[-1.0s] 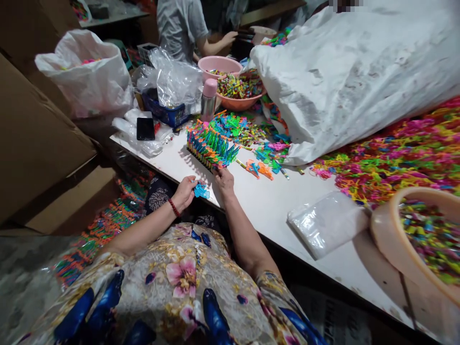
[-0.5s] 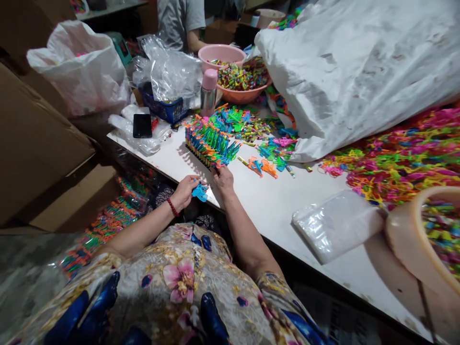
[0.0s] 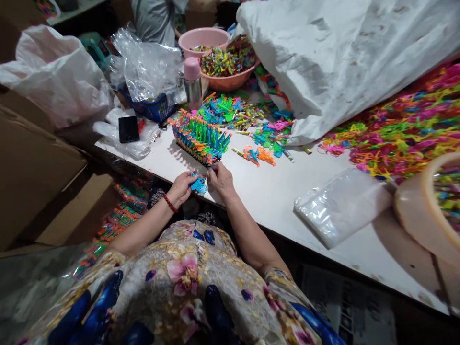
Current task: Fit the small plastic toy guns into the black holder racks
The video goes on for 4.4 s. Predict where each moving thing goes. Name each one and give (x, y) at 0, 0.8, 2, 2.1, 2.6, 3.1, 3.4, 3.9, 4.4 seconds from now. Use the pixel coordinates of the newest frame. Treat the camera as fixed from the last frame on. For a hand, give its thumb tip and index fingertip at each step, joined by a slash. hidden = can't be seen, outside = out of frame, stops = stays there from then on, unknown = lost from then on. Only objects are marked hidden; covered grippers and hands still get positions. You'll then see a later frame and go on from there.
left hand: (203, 174)/(197, 174) (194, 172)/(190, 177) (201, 185)/(198, 186) (201, 186)/(199, 184) (200, 189)/(196, 190) stops
right hand: (210, 168)/(210, 168) (206, 193)/(202, 189) (205, 194)/(201, 189) (205, 195)/(201, 190) (203, 199)/(201, 195) stops

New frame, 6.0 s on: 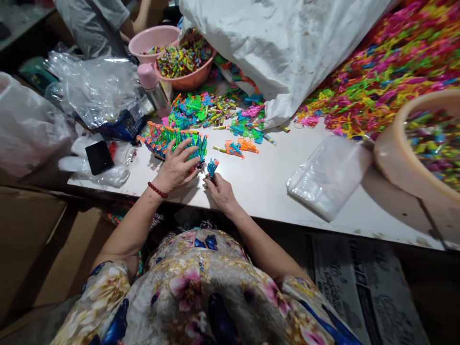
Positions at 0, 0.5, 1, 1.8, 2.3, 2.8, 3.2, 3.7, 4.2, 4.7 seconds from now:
black rack of colorful toy guns: (171, 145) (174, 143) (174, 144) (174, 142) (170, 142) (170, 142) (166, 142) (162, 140) (163, 141) (164, 146)
blue plastic toy gun: (212, 170) (216, 163) (219, 161) (222, 159) (224, 158) (221, 159) (195, 167) (192, 168) (196, 161) (193, 174)
left hand: (200, 170)/(201, 162) (199, 167)/(198, 162) (193, 164)/(195, 160) (203, 153)/(202, 151) (205, 154)/(203, 152) (200, 155)/(200, 157) (199, 150)/(198, 159) (202, 157)/(201, 159) (200, 167)/(199, 160) (192, 178)/(198, 173)
right hand: (205, 179)/(205, 180) (210, 174)/(211, 178) (208, 169)/(208, 171) (212, 169)/(211, 170) (213, 168)/(213, 172) (210, 169)/(210, 171) (190, 172)/(187, 170) (188, 171)/(187, 172) (188, 170)/(186, 172) (199, 180)/(195, 180)

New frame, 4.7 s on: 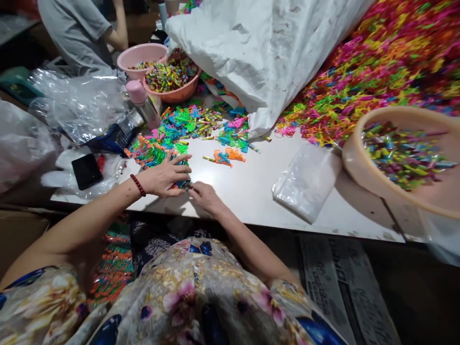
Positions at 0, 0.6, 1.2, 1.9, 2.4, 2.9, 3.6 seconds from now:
orange and blue plastic toy gun: (222, 158) (219, 158) (207, 171) (191, 172) (190, 177) hidden hidden
left hand: (183, 189)/(189, 183) (191, 178)/(188, 175) (188, 174)/(193, 168) (186, 171)/(196, 158) (192, 174)/(198, 164) (190, 172)/(194, 165) (185, 174)/(191, 169)
right hand: (190, 189)/(186, 190) (209, 171)/(211, 168) (216, 177)/(215, 173) (189, 181)/(184, 175) (188, 180)/(184, 179) unknown

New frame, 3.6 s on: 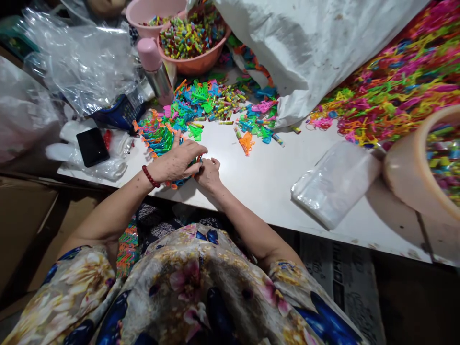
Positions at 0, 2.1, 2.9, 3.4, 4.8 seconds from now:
black rack of colorful toy guns: (164, 142) (179, 147) (186, 148) (184, 149) (185, 156)
blue plastic toy gun: (192, 176) (192, 176) (192, 176) (192, 176) (221, 184)
left hand: (200, 162)/(206, 157) (220, 177)/(223, 169) (216, 172)/(222, 171) (217, 174)/(235, 166) (205, 184)/(211, 171)
right hand: (195, 171)/(194, 169) (214, 169)/(214, 168) (211, 172)/(210, 173) (206, 170)/(209, 173) (225, 195)/(218, 190)

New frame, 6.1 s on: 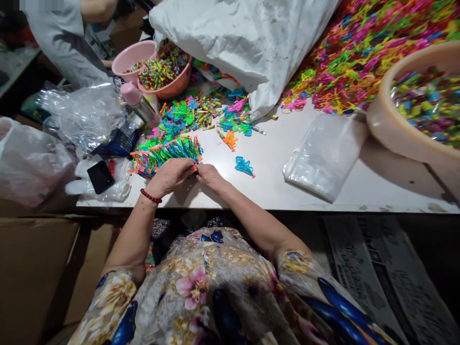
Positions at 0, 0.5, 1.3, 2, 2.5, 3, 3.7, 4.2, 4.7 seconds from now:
black rack of colorful toy guns: (166, 157) (171, 163) (174, 162) (172, 162) stops
blue plastic toy gun: (244, 167) (244, 167) (244, 167) (244, 167) (244, 167) (243, 165) (225, 180) (219, 194) (218, 198)
left hand: (194, 170)/(194, 170) (201, 180)/(201, 169) (196, 167)/(196, 169) (194, 170)/(196, 171) (195, 169)/(198, 169) (202, 177)/(205, 167) (229, 181)/(225, 183) (224, 195)/(218, 191) (222, 199)/(217, 198)
right hand: (194, 175)/(190, 174) (194, 180)/(192, 178) (198, 177)/(195, 179) (199, 179)/(196, 180) (197, 181)/(195, 182) (241, 179)/(238, 174) (231, 194)/(234, 196) (236, 195)/(235, 193) (233, 197)/(230, 188)

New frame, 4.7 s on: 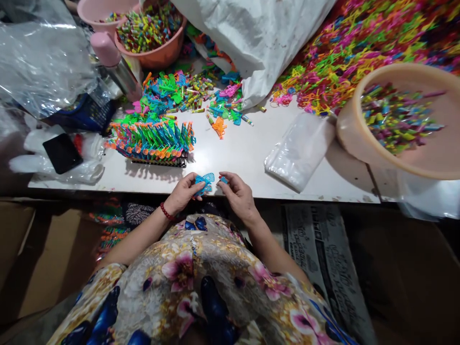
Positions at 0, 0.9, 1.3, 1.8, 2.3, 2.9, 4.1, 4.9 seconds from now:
blue plastic toy gun: (204, 183) (201, 202) (197, 202) (196, 198) (197, 184) (200, 181) (184, 153) (186, 152)
left hand: (208, 184)/(202, 183) (205, 189)/(199, 199) (205, 190)/(197, 199) (198, 183)/(197, 193) (196, 179)/(192, 176) (191, 175)/(189, 173) (175, 158)/(182, 154) (182, 158)/(189, 151)
right hand: (219, 182)/(216, 174) (207, 194)/(203, 190) (205, 196)/(199, 194) (206, 195)/(201, 189) (205, 190)/(205, 186) (201, 191)/(205, 192) (183, 167)/(178, 165) (180, 165)/(177, 162)

